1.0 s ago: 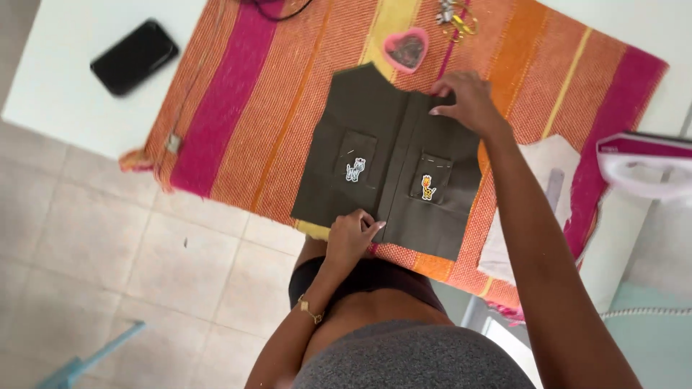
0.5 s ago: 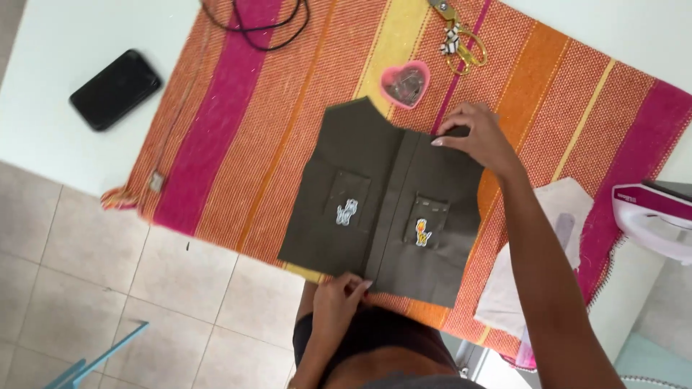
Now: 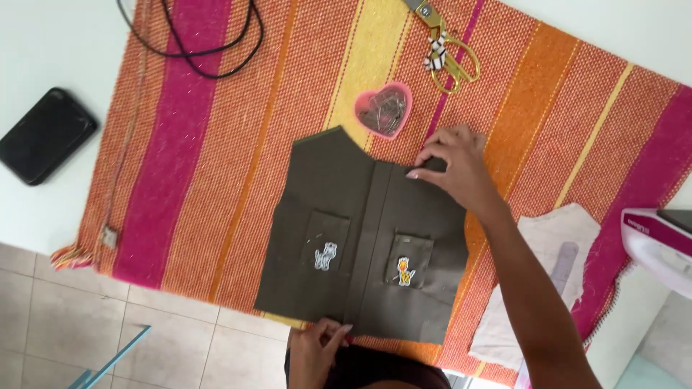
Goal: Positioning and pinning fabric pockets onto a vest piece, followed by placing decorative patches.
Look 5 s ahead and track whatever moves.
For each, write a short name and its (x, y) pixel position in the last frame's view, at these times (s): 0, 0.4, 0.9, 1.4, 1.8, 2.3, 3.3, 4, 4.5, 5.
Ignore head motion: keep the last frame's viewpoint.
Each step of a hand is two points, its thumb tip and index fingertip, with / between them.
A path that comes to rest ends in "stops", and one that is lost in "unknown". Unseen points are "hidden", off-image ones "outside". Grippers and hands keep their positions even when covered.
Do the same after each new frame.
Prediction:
left hand: (349, 326)/(343, 337) (349, 326)/(339, 340) (348, 329)/(338, 338) (346, 325)/(330, 340) (263, 352)/(259, 355) (394, 369)/(382, 379) (277, 241)/(267, 229) (367, 278)/(381, 260) (365, 274)/(376, 251) (366, 275)/(377, 251)
right hand: (408, 180)/(418, 167) (409, 176)/(419, 166) (409, 177)/(423, 168) (406, 176)/(419, 166) (519, 225)/(525, 221) (495, 331)/(484, 329) (453, 270)/(466, 269) (442, 271)/(458, 266) stops

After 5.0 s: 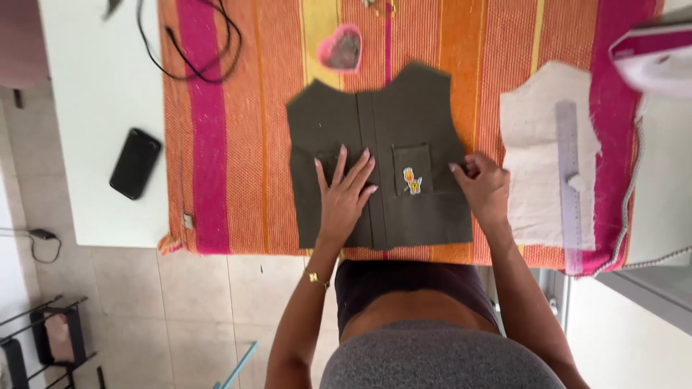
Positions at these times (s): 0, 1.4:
left hand: (376, 183)/(375, 156) (380, 138)/(398, 118)
right hand: (453, 168)/(466, 161) (406, 260)/(395, 244)

